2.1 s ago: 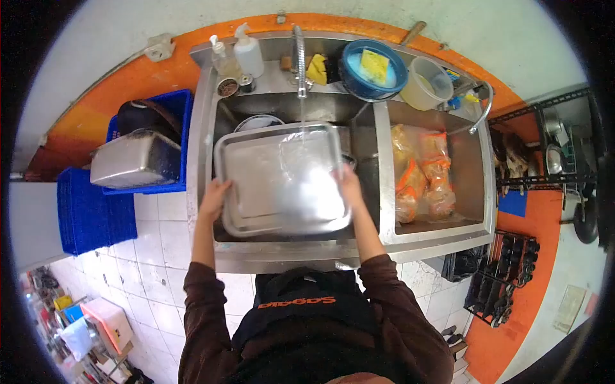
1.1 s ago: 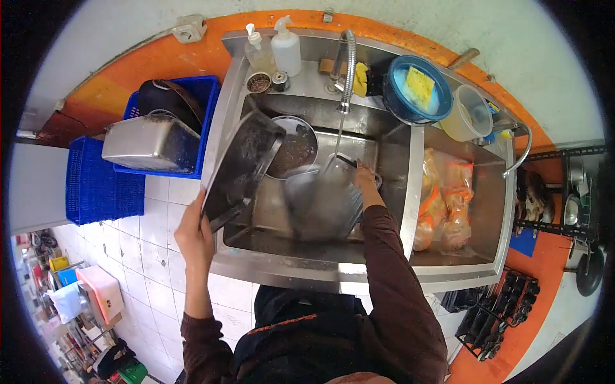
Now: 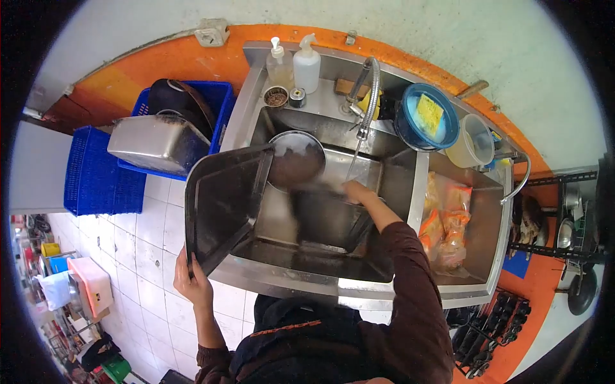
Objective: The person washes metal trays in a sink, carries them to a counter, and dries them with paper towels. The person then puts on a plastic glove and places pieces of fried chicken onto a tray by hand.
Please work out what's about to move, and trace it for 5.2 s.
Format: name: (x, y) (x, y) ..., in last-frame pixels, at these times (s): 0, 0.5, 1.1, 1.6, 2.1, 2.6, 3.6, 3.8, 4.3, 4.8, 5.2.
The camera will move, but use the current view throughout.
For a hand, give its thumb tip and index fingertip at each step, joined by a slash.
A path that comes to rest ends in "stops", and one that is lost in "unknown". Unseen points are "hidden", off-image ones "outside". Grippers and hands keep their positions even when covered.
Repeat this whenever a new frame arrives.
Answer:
rectangular metal tray: (226, 202) (202, 196) (176, 201) (171, 202) (172, 203) (154, 212) (152, 223) (150, 229) (165, 223) (166, 222) (174, 214)
rectangular metal tray: (330, 216) (330, 176) (325, 224) (334, 243) (332, 195) (311, 219) (318, 195) (341, 207) (314, 241) (333, 186) (375, 223)
left hand: (190, 257)/(184, 246) (173, 260)/(166, 248) (154, 266)/(146, 256) (150, 266)/(141, 256) (149, 267)/(140, 258) (138, 275)/(128, 266) (136, 285)/(126, 277) (134, 290)/(124, 281) (140, 279)/(131, 269) (142, 284)/(131, 274) (147, 275)/(136, 265)
right hand: (347, 198)/(343, 193) (364, 175)/(365, 164) (359, 222)/(359, 219) (373, 227)/(380, 215) (362, 204)/(360, 200) (352, 217)/(352, 215) (340, 214)/(336, 212) (322, 219)/(310, 217) (323, 241)/(300, 239) (309, 177)/(294, 176) (336, 215)/(327, 216)

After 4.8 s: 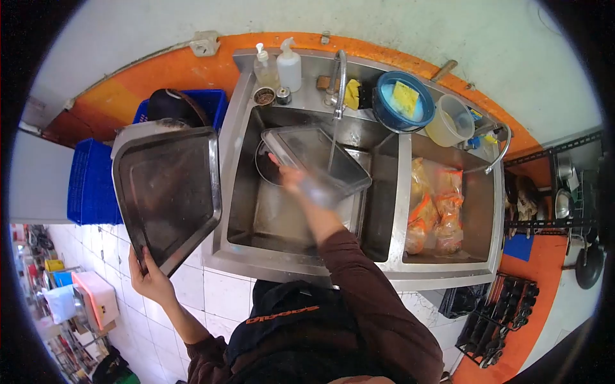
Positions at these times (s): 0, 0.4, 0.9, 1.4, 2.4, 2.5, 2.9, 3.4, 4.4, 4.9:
rectangular metal tray: (169, 194) (176, 187) (188, 181) (192, 179) (144, 178) (148, 180) (212, 176) (228, 191) hidden hidden
rectangular metal tray: (317, 163) (358, 195) (367, 191) (345, 196) (278, 196) (291, 188) (354, 192) (289, 183) (255, 220) (206, 218)
left hand: (144, 250)/(135, 242) (150, 241)/(140, 234) (156, 233)/(146, 226) (157, 228)/(147, 221) (128, 240)/(116, 237) (130, 239)/(119, 234) (187, 219)/(184, 220) (209, 215)/(218, 212) (205, 250)/(207, 240) (181, 273)/(171, 262)
right hand: (297, 162)/(282, 160) (324, 195)/(316, 196) (345, 203)/(333, 198) (377, 216)/(378, 216) (316, 180)/(303, 176) (334, 176)/(322, 169) (390, 226)/(392, 215) (336, 186)/(342, 182) (313, 165)/(315, 161) (345, 223)/(348, 226)

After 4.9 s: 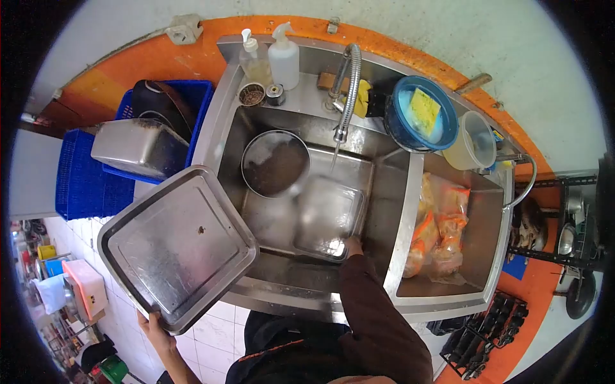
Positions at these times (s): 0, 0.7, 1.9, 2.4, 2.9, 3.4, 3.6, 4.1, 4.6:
rectangular metal tray: (179, 248) (159, 242) (126, 244) (126, 244) (130, 240) (99, 242) (98, 244) (104, 237) (102, 244)
rectangular metal tray: (329, 218) (321, 214) (319, 257) (301, 210) (286, 194) (234, 219) (279, 187) (345, 219) (289, 191)
left hand: (155, 311)/(144, 298) (145, 304)/(137, 288) (121, 302)/(113, 292) (121, 304)/(113, 294) (122, 301)/(114, 290) (107, 313)/(102, 310) (104, 315)/(97, 310) (106, 306)/(100, 303) (108, 311)/(102, 310)
right hand: (338, 240)/(342, 242) (332, 220)/(339, 216) (372, 241)/(379, 228) (329, 226)/(302, 216) (313, 206)/(289, 193) (286, 224)/(267, 218) (319, 196)/(301, 183) (355, 227)/(340, 210) (302, 184)/(296, 174)

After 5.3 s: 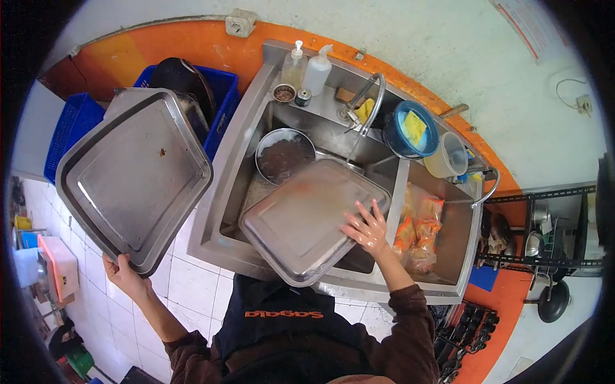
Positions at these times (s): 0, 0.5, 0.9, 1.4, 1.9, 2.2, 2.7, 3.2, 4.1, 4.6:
rectangular metal tray: (135, 179) (134, 183) (128, 188) (190, 179) (235, 187) (234, 158) (200, 172) (173, 192) (159, 219) (265, 223)
rectangular metal tray: (315, 221) (345, 165) (368, 201) (347, 166) (318, 186) (291, 212) (271, 201) (246, 207) (243, 214) (411, 210)
left hand: (121, 252)/(118, 249) (121, 256)/(116, 257) (119, 254)/(116, 257) (163, 228)/(163, 220) (211, 223)/(211, 209) (226, 221)/(225, 209) (229, 226)/(230, 216) (207, 249)/(207, 235) (217, 266)/(212, 253) (214, 259)/(223, 252)
right hand: (346, 229)/(340, 223) (346, 165)/(343, 158) (389, 191)/(390, 190) (404, 204)/(396, 176) (362, 159)/(366, 149) (328, 183)/(328, 176) (317, 179)/(325, 169) (337, 147)/(328, 164) (316, 233)/(310, 234) (453, 258)/(456, 250)

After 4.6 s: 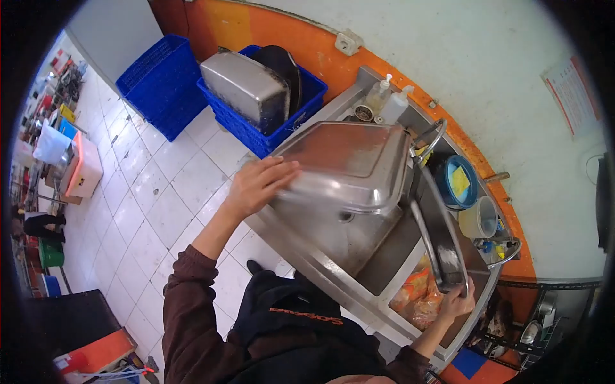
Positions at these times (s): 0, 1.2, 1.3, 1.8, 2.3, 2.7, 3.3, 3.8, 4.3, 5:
rectangular metal tray: (336, 165) (132, 348) (137, 373) (94, 319) (42, 273) (37, 278) (37, 295) hidden hidden hidden
rectangular metal tray: (439, 230) (108, 199) (101, 205) (68, 216) (32, 238) (30, 248) hidden hidden hidden hidden
left hand: (279, 179)/(294, 171) (134, 349)/(137, 350) (138, 372)/(141, 373) (95, 327)/(98, 329) (46, 284)/(47, 285) (40, 284)/(41, 285) (38, 298)/(39, 299) unknown
right hand: (463, 284)/(468, 279) (98, 177)/(100, 170) (91, 191)/(93, 187) (67, 209)/(70, 210) (32, 232)/(33, 232) (29, 243)/(30, 242) unknown

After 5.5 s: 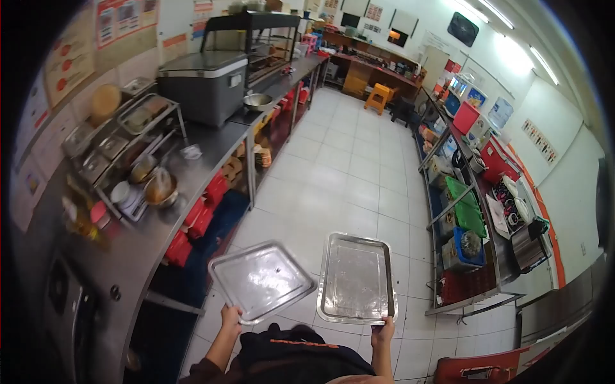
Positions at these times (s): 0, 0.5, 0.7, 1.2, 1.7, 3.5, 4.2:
rectangular metal tray: (261, 281) (300, 152) (295, 124) (321, 83) (312, 67) (303, 55) (303, 55)
rectangular metal tray: (357, 278) (342, 128) (330, 111) (341, 79) (329, 61) (309, 56) (309, 56)
left hand: (240, 311)/(238, 302) (287, 159)/(286, 157) (289, 127)/(288, 126) (316, 84)/(316, 84) (311, 67)/(311, 67) (318, 81)/(313, 81) (321, 64)/(320, 66)
right hand: (384, 317)/(384, 318) (371, 153)/(370, 154) (360, 121)/(359, 122) (366, 86)/(364, 89) (342, 64)/(342, 65) (334, 73)/(335, 75) (318, 46)/(316, 47)

